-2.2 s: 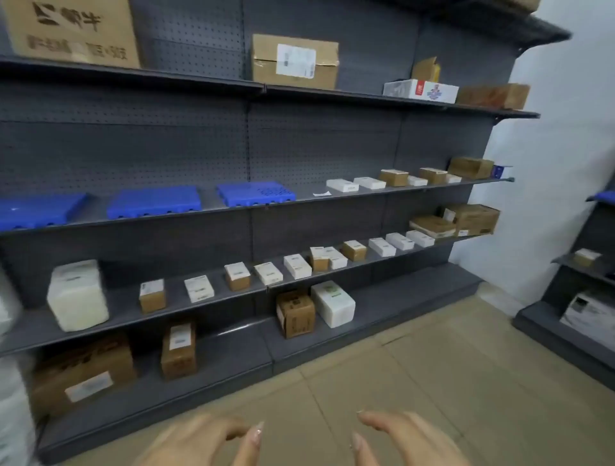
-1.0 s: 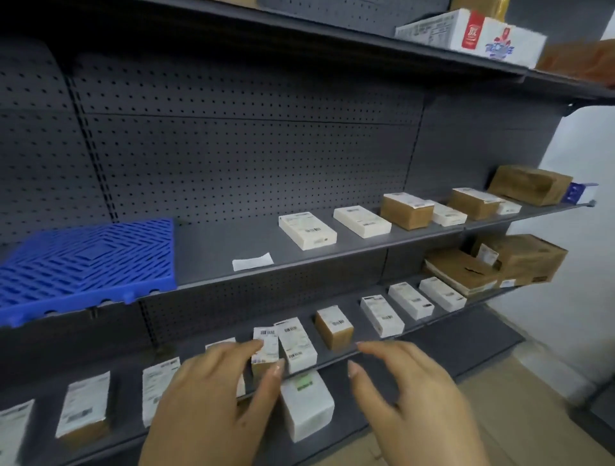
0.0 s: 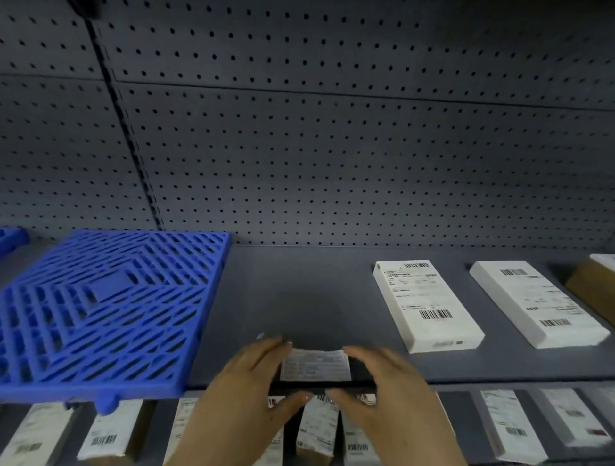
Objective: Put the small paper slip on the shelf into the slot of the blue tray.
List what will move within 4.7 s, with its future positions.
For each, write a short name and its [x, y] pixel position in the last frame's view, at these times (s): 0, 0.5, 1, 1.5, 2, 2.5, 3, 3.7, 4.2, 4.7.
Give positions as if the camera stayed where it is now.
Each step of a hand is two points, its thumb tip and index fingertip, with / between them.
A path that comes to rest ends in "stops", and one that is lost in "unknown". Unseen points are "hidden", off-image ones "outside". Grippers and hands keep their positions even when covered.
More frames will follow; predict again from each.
small white paper slip: [315, 365] [316, 367] [311, 347] outside outside outside outside outside outside outside
left hand: [313, 383]/[298, 323] [311, 382]/[306, 340] [305, 383]/[295, 328] outside unknown
right hand: [324, 383]/[333, 333] [313, 393]/[317, 333] [307, 381]/[314, 335] outside/[6, 399] outside outside outside outside outside outside

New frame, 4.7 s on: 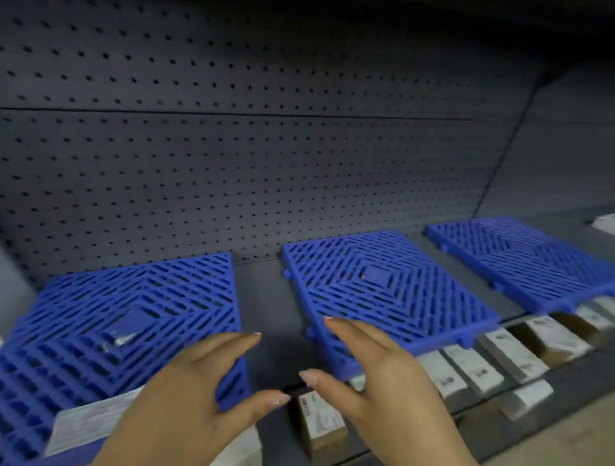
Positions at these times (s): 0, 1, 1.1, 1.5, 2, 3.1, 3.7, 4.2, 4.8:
left hand: [291, 395]/[285, 319] outside outside outside outside outside outside outside outside
right hand: [305, 372]/[316, 299] outside outside outside outside outside outside outside outside

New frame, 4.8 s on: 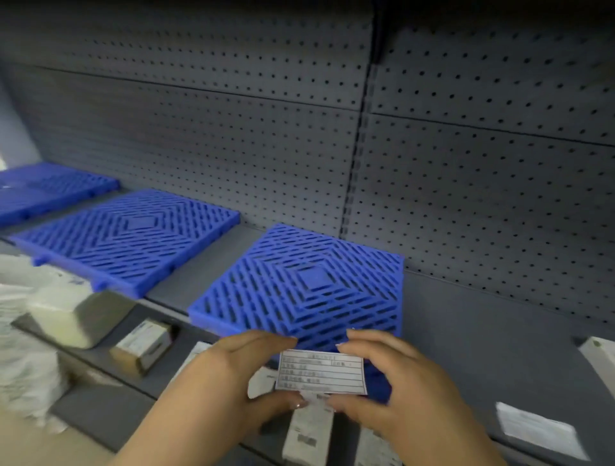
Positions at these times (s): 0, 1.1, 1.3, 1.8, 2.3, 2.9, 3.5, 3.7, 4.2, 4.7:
small white paper slip: [321, 372] [69, 244] [88, 237] [81, 251] stops
small white paper slip: [540, 429] [540, 429] [540, 429] [540, 429] [540, 429] [540, 429] [540, 429] [540, 429] [540, 429] [544, 456]
left hand: [308, 418]/[313, 340] [31, 242]/[62, 219] [62, 241]/[91, 217] [26, 228]/[95, 231] outside/[94, 226] [38, 279]/[104, 240] outside/[443, 462] outside/[527, 424] [572, 452]/[540, 369] outside/[533, 421]
right hand: [322, 399]/[322, 331] [42, 237]/[66, 212] [43, 217]/[76, 208] [30, 231]/[95, 225] [60, 253]/[107, 228] [56, 288]/[127, 249] outside outside [577, 465]/[582, 393] outside/[543, 424]

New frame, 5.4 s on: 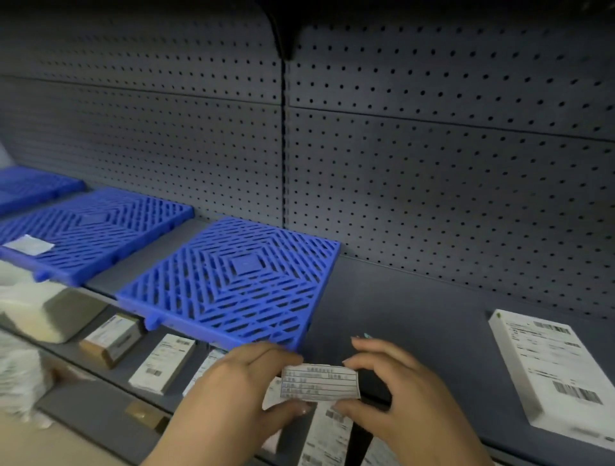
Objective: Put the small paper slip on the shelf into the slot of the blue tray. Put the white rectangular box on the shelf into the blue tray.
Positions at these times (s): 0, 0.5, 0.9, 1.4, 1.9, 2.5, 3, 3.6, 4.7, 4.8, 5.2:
small white paper slip: [320, 382] [201, 310] [207, 312] stops
white rectangular box with barcode label: [557, 375] [557, 375] [557, 375] [557, 375] [557, 375] [557, 375] [557, 375] [553, 365] [486, 399] [438, 420] outside
white rectangular box with barcode label: outside outside outside outside outside outside outside outside [612, 379] [582, 383] [331, 405]
left hand: [315, 404]/[318, 354] [164, 314]/[204, 283] [137, 295]/[207, 278] [125, 286]/[193, 263] [209, 393]/[268, 291] unknown
right hand: [326, 408]/[334, 376] [182, 314]/[201, 290] [182, 317]/[223, 287] [179, 301]/[233, 282] [281, 438]/[351, 370] unknown

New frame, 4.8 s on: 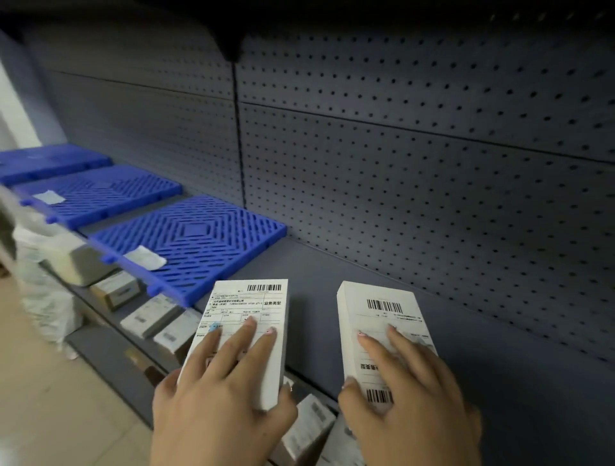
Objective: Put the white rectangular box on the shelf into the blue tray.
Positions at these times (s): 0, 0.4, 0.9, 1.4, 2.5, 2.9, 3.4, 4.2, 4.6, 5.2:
white rectangular box with barcode label: [240, 340] [51, 318] outside outside outside [27, 151] [67, 161] [82, 161] [82, 161] hidden
white rectangular box with barcode label: [386, 344] [178, 312] [8, 256] outside outside [23, 138] [57, 148] [56, 148] [56, 148] hidden
left hand: [295, 404]/[283, 341] [27, 366]/[52, 312] outside outside outside outside [18, 148]/[40, 146] outside/[35, 122] outside/[10, 132] outside
right hand: [339, 392]/[347, 335] [51, 339]/[98, 285] outside outside outside outside/[5, 119] [23, 137]/[48, 132] outside/[36, 124] outside outside

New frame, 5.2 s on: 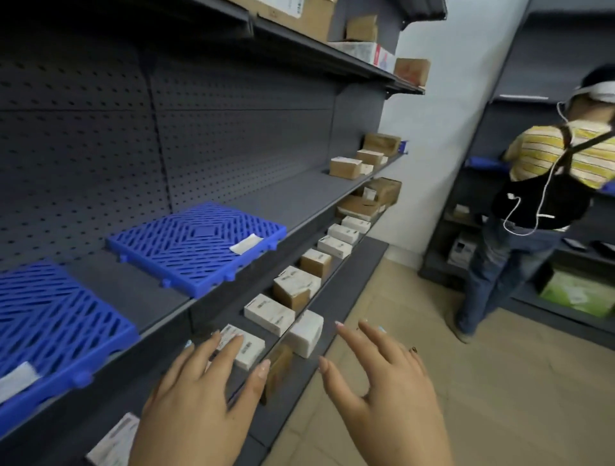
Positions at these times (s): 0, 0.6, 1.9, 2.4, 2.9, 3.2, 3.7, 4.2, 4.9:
white rectangular box with barcode label: [365, 168] [365, 168] [365, 168] [365, 168] [360, 163] [358, 165] [361, 161] [380, 164] [437, 215]
white rectangular box with barcode label: [382, 160] [382, 160] [382, 160] [382, 160] [376, 153] [373, 157] [376, 143] [388, 139] [411, 173]
left hand: [277, 376]/[255, 321] [379, 205]/[364, 209] [408, 151]/[393, 150] [384, 146]/[369, 153] [375, 155]/[362, 153] [373, 159]/[361, 154] [378, 155]/[369, 154] [397, 157]/[387, 154] [447, 191]/[440, 193]
right hand: [318, 364]/[329, 331] [397, 224]/[401, 218] [420, 154]/[416, 156] [396, 152]/[393, 146] [378, 152]/[373, 148] [376, 159]/[370, 155] [380, 146]/[374, 143] [395, 144]/[395, 139] [427, 177]/[423, 173]

